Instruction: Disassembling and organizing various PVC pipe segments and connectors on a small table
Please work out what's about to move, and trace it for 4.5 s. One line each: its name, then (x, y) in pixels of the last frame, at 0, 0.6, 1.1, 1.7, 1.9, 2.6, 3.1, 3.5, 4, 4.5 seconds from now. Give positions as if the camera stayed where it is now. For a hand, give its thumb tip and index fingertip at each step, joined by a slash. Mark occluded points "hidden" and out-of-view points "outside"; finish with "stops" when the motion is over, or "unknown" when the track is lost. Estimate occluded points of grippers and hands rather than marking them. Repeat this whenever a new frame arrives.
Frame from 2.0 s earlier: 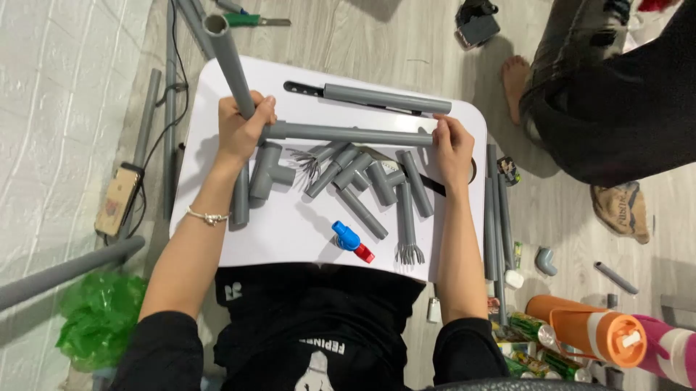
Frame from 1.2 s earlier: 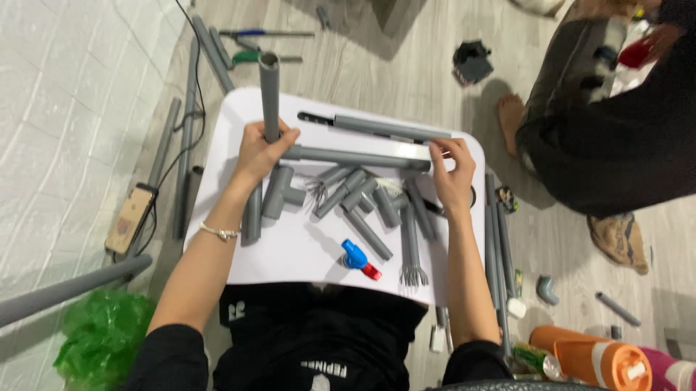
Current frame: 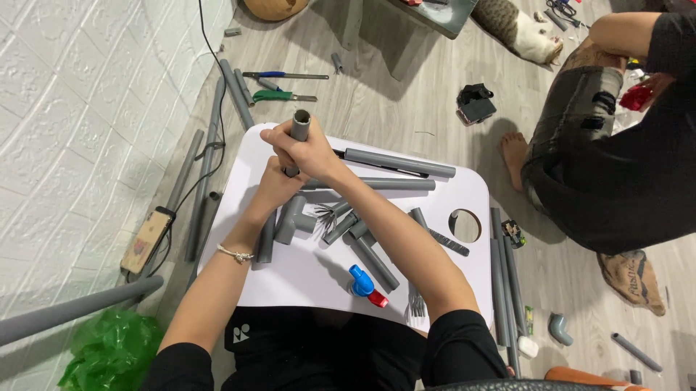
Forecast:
long gray PVC pipe with T-connector: (350, 185) (357, 189) (338, 189) (347, 190) (350, 189) (351, 193) (345, 196) (327, 191) (339, 191) (340, 191)
gray PVC pipe with dark tip: (297, 141) (294, 145) (290, 142) (289, 140) (291, 140) (290, 145) (298, 142) (301, 143) (280, 121) (287, 110)
left hand: (309, 166)/(286, 186) (309, 162)/(299, 179) (313, 167)/(305, 181) (310, 168)/(303, 175) (311, 169)/(305, 177) (310, 173)/(303, 181) (312, 172)/(300, 154) (317, 176)/(307, 183) (304, 162)/(299, 169) (296, 151)/(293, 149)
right hand: (265, 132)/(291, 164) (264, 144)/(295, 168) (322, 186)/(316, 148) (608, 195)/(654, 160) (594, 191)/(621, 178) (406, 107)/(399, 66) (276, 155)/(268, 139) (291, 184)/(291, 129) (428, 212)/(430, 191) (426, 211)/(427, 195)

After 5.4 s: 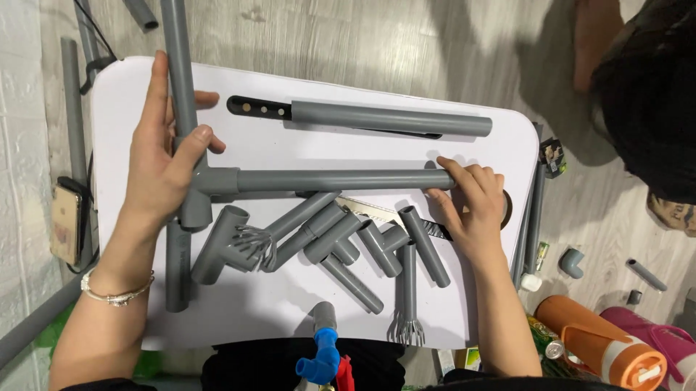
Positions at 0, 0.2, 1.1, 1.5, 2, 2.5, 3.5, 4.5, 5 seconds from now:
long gray PVC pipe with T-connector: (299, 180) (300, 180) (293, 191) (289, 190) (289, 178) (283, 182) (273, 227) (303, 217) (298, 217)
gray PVC pipe with dark tip: (179, 71) (188, 73) (171, 56) (172, 143) hidden hidden (127, 134) (119, 125) (58, 140)
short gray pipe with frayed end: (289, 222) (289, 222) (289, 222) (289, 222) (289, 222) (289, 222) (289, 222) (289, 222) (302, 248)
left hand: (207, 132)/(165, 55) (216, 136)/(177, 63) (209, 148)/(207, 112) (194, 144)/(188, 133) (176, 135)/(164, 160) (156, 137)/(153, 128) (191, 198)/(197, 186) (194, 186)/(212, 182) (182, 191)/(194, 191)
right hand: (421, 192)/(437, 161) (422, 194)/(436, 164) (426, 198)/(426, 178) (430, 188)/(432, 168) (423, 182)/(438, 158) (416, 188)/(440, 164) (333, 347)/(320, 273) (361, 287)/(336, 268) (300, 280)/(282, 275)

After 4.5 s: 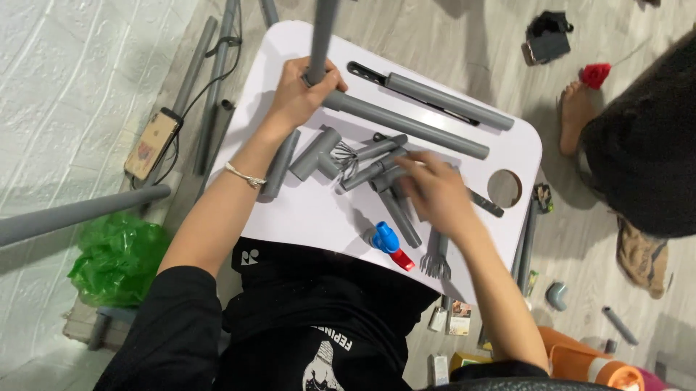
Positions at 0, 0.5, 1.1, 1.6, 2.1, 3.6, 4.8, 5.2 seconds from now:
gray PVC pipe with dark tip: (323, 33) (300, 26) (305, 30) (295, 22) (297, 28) (311, 30) (313, 30) (314, 25)
short gray pipe with frayed end: (373, 151) (370, 158) (521, 166) (499, 157) (491, 164) (489, 174) (536, 197) (504, 218)
left hand: (338, 79)/(343, 84) (332, 79)/(334, 84) (333, 82)/(336, 90) (333, 78)/(333, 86) (331, 76)/(331, 84) (334, 74)/(331, 80) (340, 82)/(331, 91) (336, 85)/(328, 90)
right hand: (407, 180)/(396, 159) (367, 168)/(363, 153) (541, 174)/(560, 164) (503, 161)/(509, 137) (492, 180)/(499, 150) (474, 182)/(486, 163) (538, 218)/(546, 205) (504, 237)/(511, 222)

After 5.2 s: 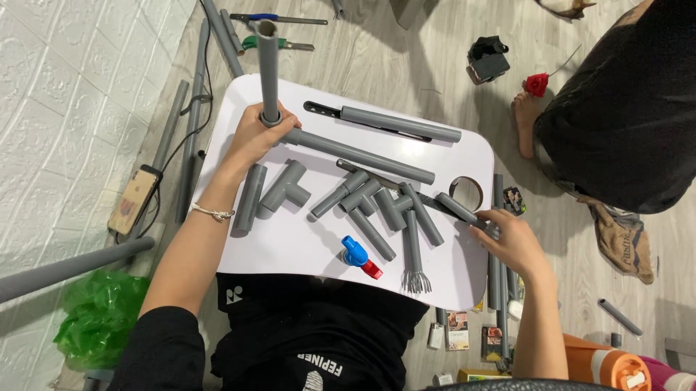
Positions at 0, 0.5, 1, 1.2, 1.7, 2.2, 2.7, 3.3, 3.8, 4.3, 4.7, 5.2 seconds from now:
long gray PVC pipe with T-connector: (344, 151) (340, 151) (334, 134) (328, 134) (336, 134) (359, 135) (561, 75) (514, 61) (395, 107) (403, 107) (404, 104) (407, 103)
gray PVC pipe with dark tip: (269, 74) (268, 58) (261, 62) (259, 62) (278, 62) (304, 51) outside (367, 1) (306, 83) (299, 90) (309, 97) (310, 89)
short gray pipe with frayed end: (467, 214) (454, 217) (441, 203) stops
left hand: (296, 120)/(290, 125) (297, 115)/(288, 124) (289, 105)/(278, 117) (287, 103)/(280, 116) (286, 82)/(283, 100) (318, 78)/(316, 86) (216, 45)/(260, 30) outside (225, 22)/(283, 4) (310, 98)/(316, 79) (323, 100)/(321, 81) (338, 88)/(326, 74)
right hand: (472, 232)/(478, 218) (454, 212)/(456, 184) (409, 162)/(411, 141) (404, 164)/(410, 158) (409, 161)/(413, 160) (450, 145)/(461, 163) (500, 172)/(503, 174) (476, 191)/(474, 189) (443, 199)/(445, 195) (461, 194)/(464, 174) (454, 174)/(470, 149) (451, 180)/(463, 157)

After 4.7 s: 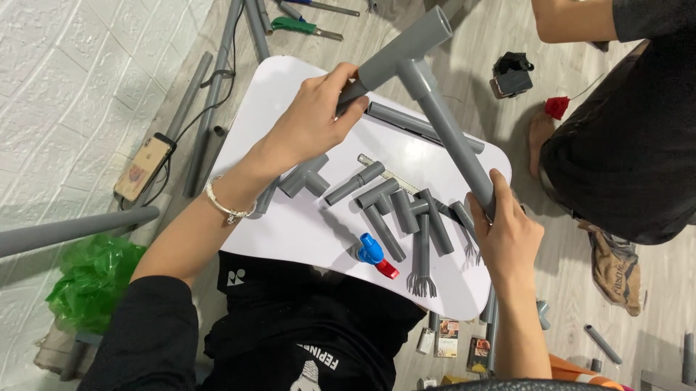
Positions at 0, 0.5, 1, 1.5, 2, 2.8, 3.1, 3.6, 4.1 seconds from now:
long gray PVC pipe with T-connector: (440, 117) (444, 117) (443, 122) (447, 128) (452, 127) (426, 127) (399, 153) (375, 172) (432, 137)
gray PVC pipe with dark tip: (346, 97) (349, 89) (350, 101) (346, 110) (339, 115) (323, 133) (312, 137) (357, 63) (326, 132)
left hand: (359, 102)/(361, 83) (378, 92)/(368, 76) (375, 97)/(364, 86) (376, 107)/(368, 94) (312, 140)/(322, 107) (297, 168)/(308, 121) (303, 126)/(314, 154) (331, 134)/(328, 119) (327, 159)/(327, 119)
right hand: (475, 194)/(497, 172) (472, 200)/(489, 180) (472, 203)/(487, 184) (471, 202)/(486, 198) (469, 208)/(494, 204) (457, 209)/(481, 196) (457, 220)/(472, 204) (445, 221)/(453, 204) (464, 206)/(486, 199)

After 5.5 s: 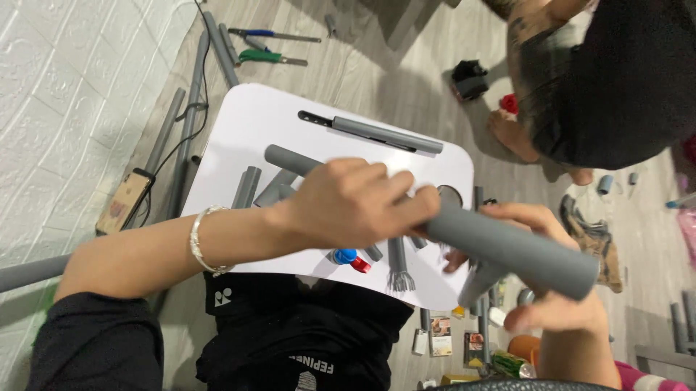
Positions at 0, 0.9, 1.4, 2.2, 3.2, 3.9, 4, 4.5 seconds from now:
long gray PVC pipe with T-connector: (489, 272) (539, 311) (455, 331) (424, 309) (431, 310) (417, 340) (419, 343) (401, 322)
gray PVC pipe with dark tip: (348, 187) (281, 260) (311, 259) (298, 261) (316, 270) (310, 313) (308, 319) (311, 300)
left hand: (440, 219)/(418, 192) (329, 266)/(301, 265) (363, 298)/(323, 259) (366, 293)/(353, 261) (354, 296)/(354, 255) (309, 308)/(294, 316) (312, 313)/(284, 328) (323, 323)/(319, 290)
right hand: (504, 327)/(484, 209) (425, 372)/(383, 390) (432, 339)/(443, 297) (402, 320)/(403, 283) (398, 323)/(397, 278) (388, 346)/(380, 309) (390, 357)/(378, 317) (374, 333)/(367, 297)

